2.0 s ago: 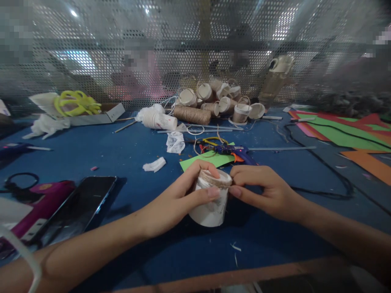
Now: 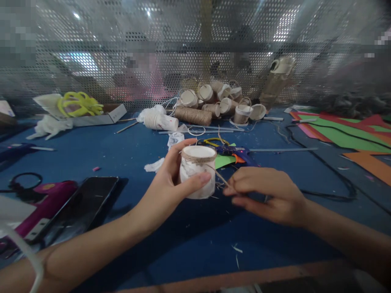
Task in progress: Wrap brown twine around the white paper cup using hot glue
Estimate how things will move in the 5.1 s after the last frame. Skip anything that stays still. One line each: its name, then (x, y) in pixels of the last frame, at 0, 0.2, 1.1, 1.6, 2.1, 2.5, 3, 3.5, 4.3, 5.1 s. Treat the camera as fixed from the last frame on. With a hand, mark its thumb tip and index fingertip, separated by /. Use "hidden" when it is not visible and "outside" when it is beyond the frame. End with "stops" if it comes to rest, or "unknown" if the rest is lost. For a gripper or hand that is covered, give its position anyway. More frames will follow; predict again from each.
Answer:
white paper cup: (199, 172) (198, 171) (209, 187) (202, 176) (201, 183) (200, 183) (202, 182) (202, 183) (202, 181) (202, 175)
brown twine strand: (222, 180) (226, 192) (230, 210) (227, 202) (220, 197) (218, 197) (220, 199) (220, 202) stops
blue hot glue gun: (242, 155) (242, 155) (241, 151) (258, 120) (282, 155) (287, 173) (291, 175) (294, 178) (294, 180) (294, 182)
left hand: (210, 171)/(196, 142) (211, 174)/(199, 146) (226, 194)/(215, 163) (217, 179)/(209, 153) (202, 169)/(212, 159) (197, 165)/(213, 158) (197, 168)/(211, 155) (201, 170)/(210, 155) (202, 170)/(207, 151) (206, 174)/(206, 152)
right hand: (235, 201)/(228, 200) (244, 172)/(237, 179) (243, 153)/(251, 161) (259, 136)/(263, 133) (251, 166)/(254, 165) (255, 175)/(267, 181) (256, 177)/(269, 182) (257, 178)/(274, 184) (255, 178)/(276, 185) (255, 179)/(275, 187)

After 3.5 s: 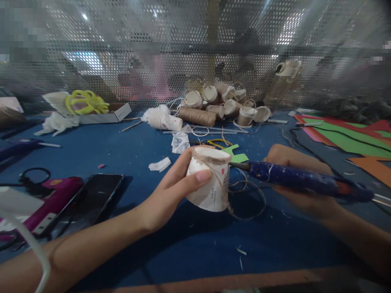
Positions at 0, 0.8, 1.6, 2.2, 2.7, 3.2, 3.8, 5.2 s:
white paper cup: (209, 182) (209, 181) (209, 175) stops
blue hot glue gun: (302, 181) (303, 183) (303, 185) (301, 187) (300, 189) (298, 191) (296, 192) (295, 193)
left hand: (209, 170)/(217, 155) (210, 170)/(214, 151) (213, 174)/(213, 153) (217, 173)/(214, 152) (220, 174)/(213, 152) (221, 175)/(207, 150) (223, 177)/(205, 148) (221, 176)/(209, 152)
right hand: (263, 180)/(281, 187) (262, 180)/(283, 188) (261, 181)/(282, 190) (261, 180)/(283, 191) (259, 182)/(281, 191) (254, 186)/(280, 192) (259, 181)/(281, 192) (260, 181)/(280, 194)

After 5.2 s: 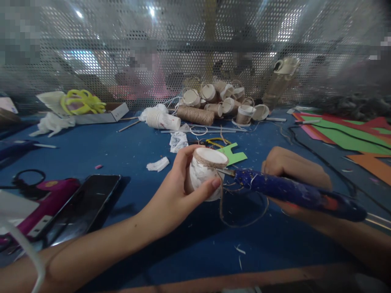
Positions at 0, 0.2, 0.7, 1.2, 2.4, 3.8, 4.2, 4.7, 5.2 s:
left hand: (219, 176)/(207, 152) (219, 174)/(206, 150) (214, 169)/(207, 149) (217, 172)/(205, 152) (217, 170)/(210, 153) (218, 174)/(212, 153) (219, 171)/(212, 155) (213, 172)/(210, 155) (215, 177)/(212, 159)
right hand: (259, 180)/(279, 193) (260, 178)/(281, 189) (261, 177)/(282, 190) (261, 174)/(273, 190) (260, 175)/(277, 187) (263, 172)/(278, 187) (261, 173)/(278, 187) (265, 172)/(280, 186) (262, 174)/(282, 191)

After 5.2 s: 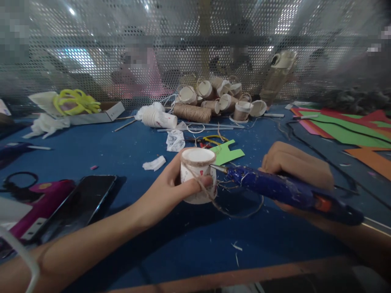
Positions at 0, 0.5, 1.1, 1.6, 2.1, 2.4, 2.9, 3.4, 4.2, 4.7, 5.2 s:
brown twine strand: (211, 199) (212, 200) (211, 202) (212, 199) (216, 203) (216, 203) (214, 202) (213, 200) (223, 191) (223, 188) (226, 186)
blue hot glue gun: (289, 191) (289, 186) (289, 183) (294, 193) (293, 133) (248, 146) (244, 144) (239, 153) (234, 151) stops
left hand: (209, 175)/(207, 157) (209, 174)/(204, 153) (205, 171)/(204, 151) (208, 176)/(206, 154) (211, 179)/(207, 157) (216, 182)/(209, 159) (220, 188)/(208, 158) (216, 180)/(202, 153) (210, 181)/(205, 156) (212, 184)/(203, 161) (217, 183)/(204, 166)
right hand: (257, 171)/(277, 187) (259, 170)/(275, 184) (260, 170)/(278, 184) (261, 176)/(276, 189) (257, 143)/(273, 157) (236, 157)/(241, 159) (235, 152)/(242, 161) (241, 152)/(248, 157) (234, 213)/(232, 239) (228, 204)/(228, 224) (230, 199)/(231, 219)

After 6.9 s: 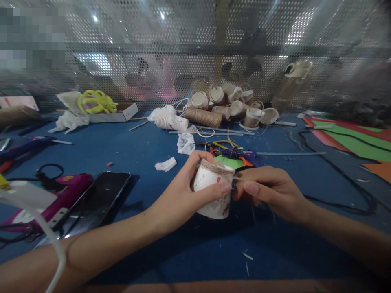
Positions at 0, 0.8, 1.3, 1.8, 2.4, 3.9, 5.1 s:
brown twine strand: (237, 179) (235, 178) (232, 178) (232, 180) (231, 181) (232, 176) (230, 173)
left hand: (232, 182)/(214, 168) (237, 187)/(216, 171) (236, 190)/(217, 172) (238, 191)/(220, 172) (238, 196)/(220, 175) (241, 206)/(221, 173) (240, 192)/(220, 167)
right hand: (240, 184)/(237, 204) (238, 182)/(240, 204) (238, 185)/(243, 206) (237, 185)/(245, 206) (237, 186)/(242, 206) (250, 203)/(235, 202) (258, 181)/(252, 188)

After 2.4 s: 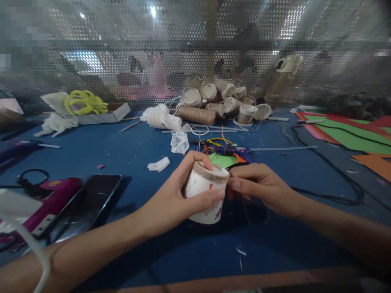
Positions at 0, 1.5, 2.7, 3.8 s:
brown twine strand: (222, 179) (222, 173) (221, 170) (229, 180)
left hand: (227, 194)/(210, 173) (232, 204)/(212, 171) (230, 189)/(212, 165) (226, 186)/(219, 167)
right hand: (227, 184)/(234, 204) (240, 200)/(226, 200) (248, 178)/(241, 185) (243, 149)/(254, 157)

